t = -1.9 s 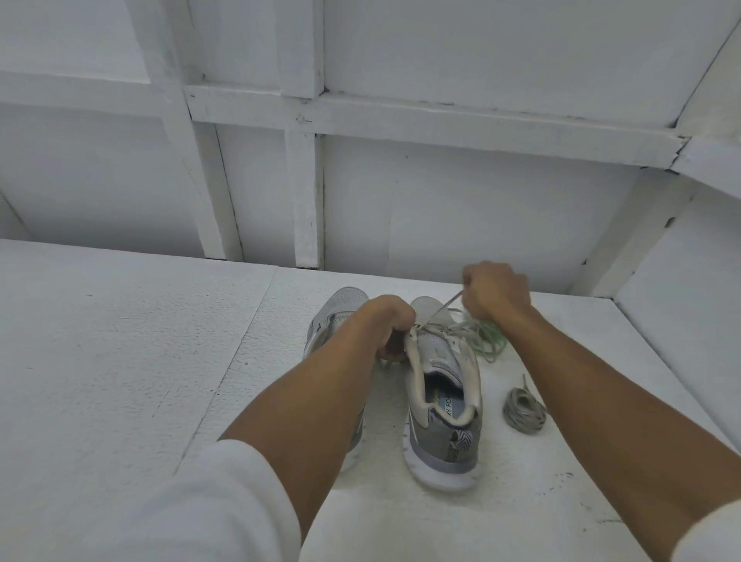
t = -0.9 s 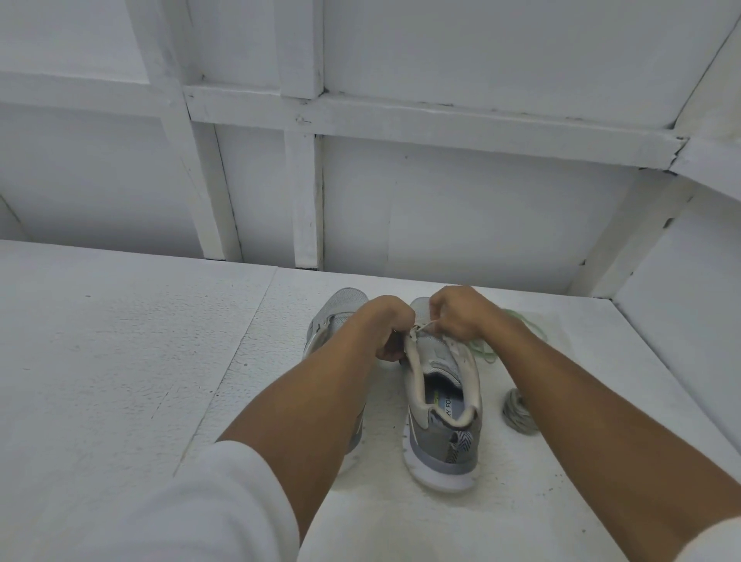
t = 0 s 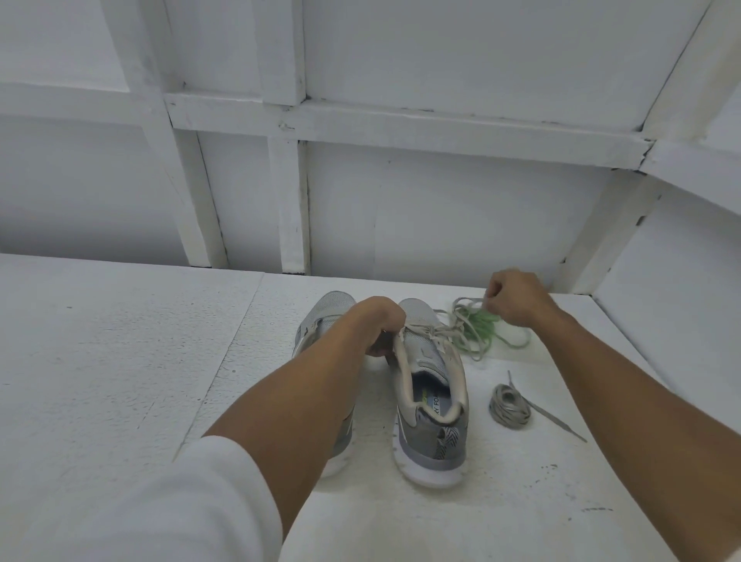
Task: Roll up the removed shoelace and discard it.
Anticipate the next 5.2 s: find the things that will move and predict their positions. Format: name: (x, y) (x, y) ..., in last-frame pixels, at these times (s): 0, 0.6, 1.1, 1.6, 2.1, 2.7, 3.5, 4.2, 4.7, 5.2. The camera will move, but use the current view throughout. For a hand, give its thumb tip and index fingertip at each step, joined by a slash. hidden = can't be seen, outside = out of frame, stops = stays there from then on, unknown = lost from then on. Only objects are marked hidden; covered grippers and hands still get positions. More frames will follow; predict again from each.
grey shoelace: (463, 315) (436, 323) (456, 317) (453, 318) (410, 307) (405, 296) (400, 296) (431, 326) (416, 318) (370, 287)
left hand: (385, 329)/(395, 341) (412, 322)/(412, 320) (425, 339)/(419, 331) (427, 324)/(421, 320) (375, 266)/(368, 261) (380, 253)/(376, 247) (384, 272)/(384, 267) (426, 337)/(422, 331) (404, 296)/(406, 296) (379, 240)/(368, 240)
right hand: (490, 305)/(488, 303) (435, 339)/(446, 341) (445, 346)/(443, 347) stops

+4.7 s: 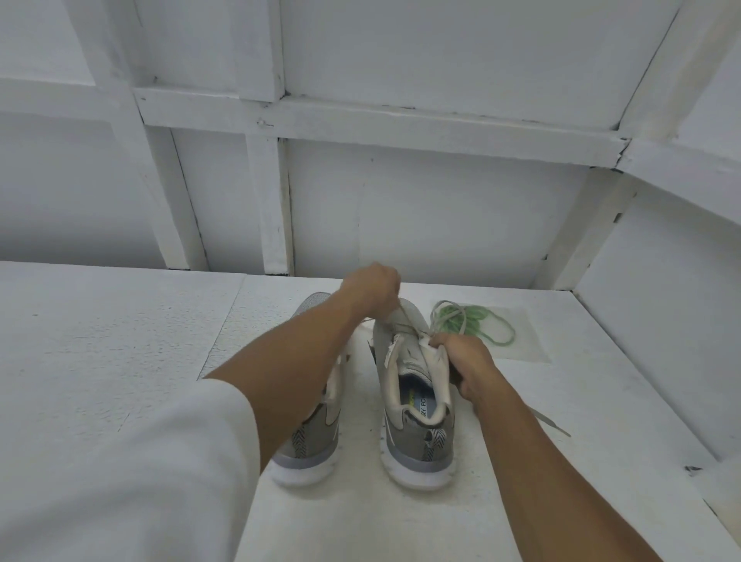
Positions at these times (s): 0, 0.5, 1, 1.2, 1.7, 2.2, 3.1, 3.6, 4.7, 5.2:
grey shoelace: (402, 317) (355, 288) (385, 322) (395, 325) (412, 328) (448, 316) (421, 328) (422, 329) (437, 323) (454, 314)
left hand: (389, 296)/(392, 296) (363, 240)/(352, 240) (359, 320)/(354, 313) (377, 309)/(365, 323) (377, 326)/(379, 337) (376, 327)/(378, 338) (386, 330)/(383, 341) (373, 335)/(378, 348) stops
right hand: (430, 345)/(430, 346) (431, 345)/(430, 346) (431, 344)/(431, 346) (425, 335)/(430, 339) (424, 328)/(417, 329) (466, 305)/(462, 295) (422, 323)/(423, 323) (419, 329)/(424, 325) (430, 322)/(424, 310) (459, 308)/(462, 279)

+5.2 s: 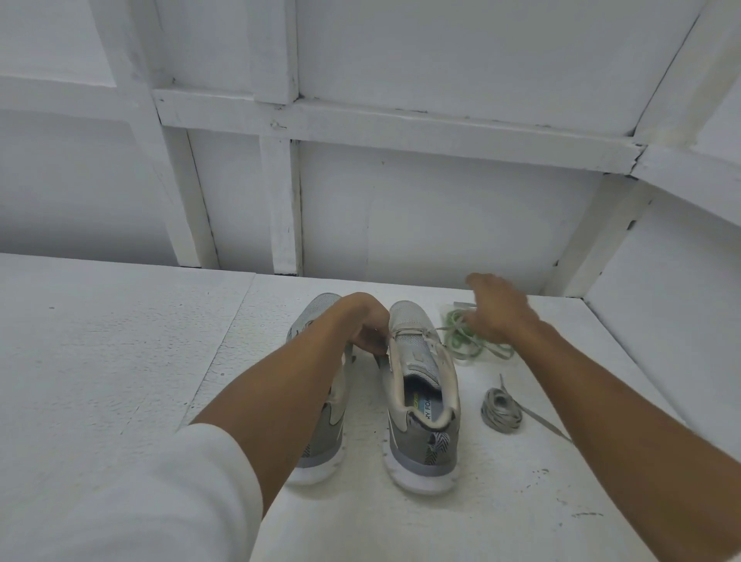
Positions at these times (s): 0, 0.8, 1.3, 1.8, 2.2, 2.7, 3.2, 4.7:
grey shoelace: (461, 319) (426, 333) (481, 323) (487, 308) (453, 284) (476, 262) (460, 290) (419, 288)
left hand: (382, 338)/(386, 347) (382, 341)/(385, 351) (388, 337)/(389, 350) (460, 264)/(465, 290) (413, 251)/(414, 270) (423, 279)/(430, 300) (457, 244)/(479, 306) (431, 214)/(441, 266)
right hand: (466, 312)/(470, 283) (430, 333)/(423, 328) (499, 284)/(491, 292) (472, 263)/(466, 266) (457, 269)/(442, 266) (479, 238)/(469, 252) (470, 250)/(466, 271) (446, 302)/(429, 323)

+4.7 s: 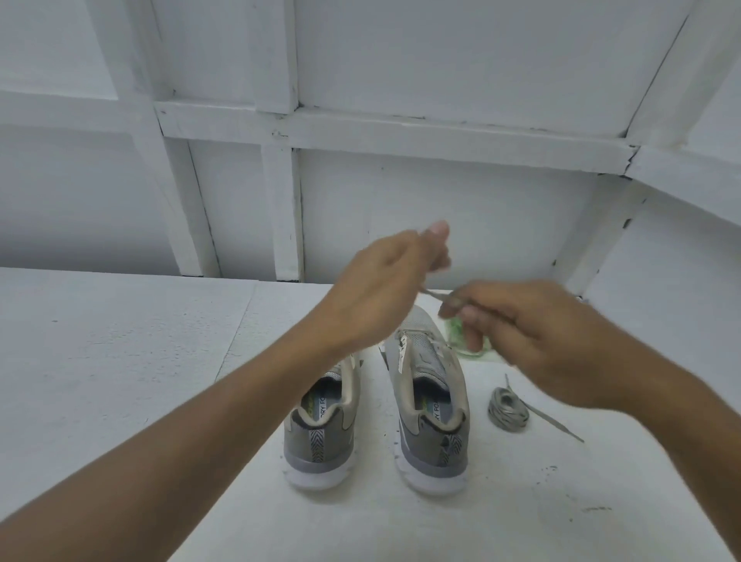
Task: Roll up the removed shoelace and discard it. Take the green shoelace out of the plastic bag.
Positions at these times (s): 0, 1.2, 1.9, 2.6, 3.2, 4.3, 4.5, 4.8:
grey shoelace: (431, 292) (451, 300) (481, 293) (502, 387) (493, 405) outside outside outside
coiled grey shoelace: (508, 410) (508, 410) (508, 410) (508, 410) (506, 423) outside outside outside
left hand: (442, 220)/(451, 270) (455, 263)/(452, 313) (464, 250)/(465, 293) (489, 298)/(478, 293) (523, 320)/(511, 310) outside stops
right hand: (459, 306)/(442, 326) (456, 312)/(443, 328) (481, 298)/(472, 300) (510, 377)/(502, 383) (508, 412)/(494, 409) outside outside outside

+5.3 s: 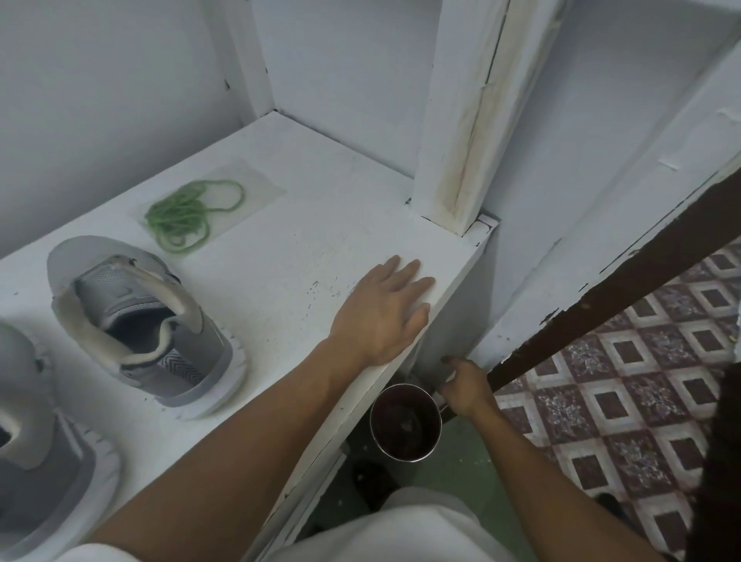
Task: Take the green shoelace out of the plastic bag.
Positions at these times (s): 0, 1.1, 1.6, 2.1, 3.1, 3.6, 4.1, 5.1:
clear plastic bag: (208, 209) (208, 209) (208, 209) (202, 203) (97, 133) outside hidden outside
green shoelace: (183, 214) (183, 214) (183, 214) (170, 215) (47, 155) outside hidden hidden
left hand: (424, 304)/(423, 282) (136, 191)/(135, 160) (71, 191)/(71, 186) (150, 222)/(135, 212) (24, 172)/(1, 165) outside unknown
right hand: (436, 383)/(443, 361) (203, 178)/(194, 130) (166, 150)/(155, 116) (223, 186)/(236, 165) (185, 103)/(176, 85) outside outside outside

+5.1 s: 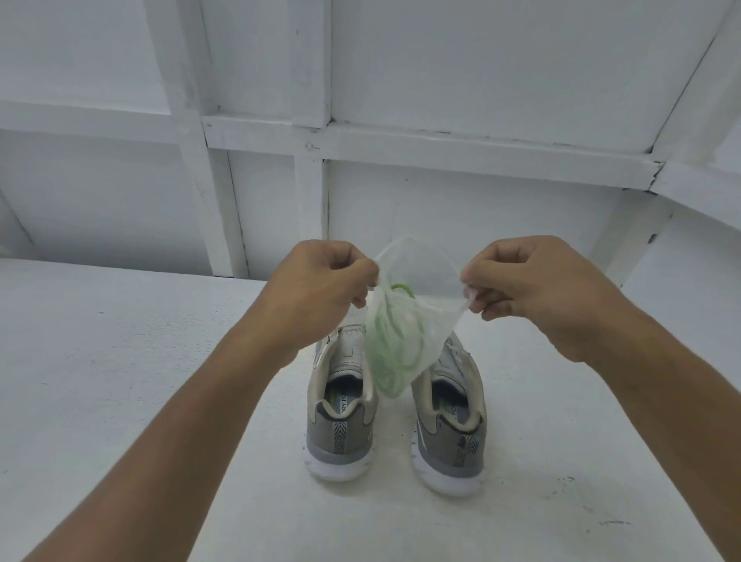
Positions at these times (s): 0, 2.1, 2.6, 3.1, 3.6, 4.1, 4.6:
clear plastic bag: (413, 308) (445, 320) (446, 319) (444, 309) (418, 286) (450, 290) (458, 306)
green shoelace: (394, 338) (396, 304) (406, 313) (463, 301) (578, 282) (593, 337) (534, 402)
left hand: (372, 265)/(376, 288) (386, 250)/(407, 268) (379, 253)/(400, 277) (372, 260)/(392, 283) (336, 255)/(357, 270) (360, 251)/(378, 268) (371, 261)/(388, 277)
right hand: (464, 276)/(464, 290) (410, 320)/(406, 304) (402, 326)/(396, 315) (458, 325)/(442, 315) (554, 293)/(551, 280) (581, 344)/(583, 337) (531, 406)/(541, 424)

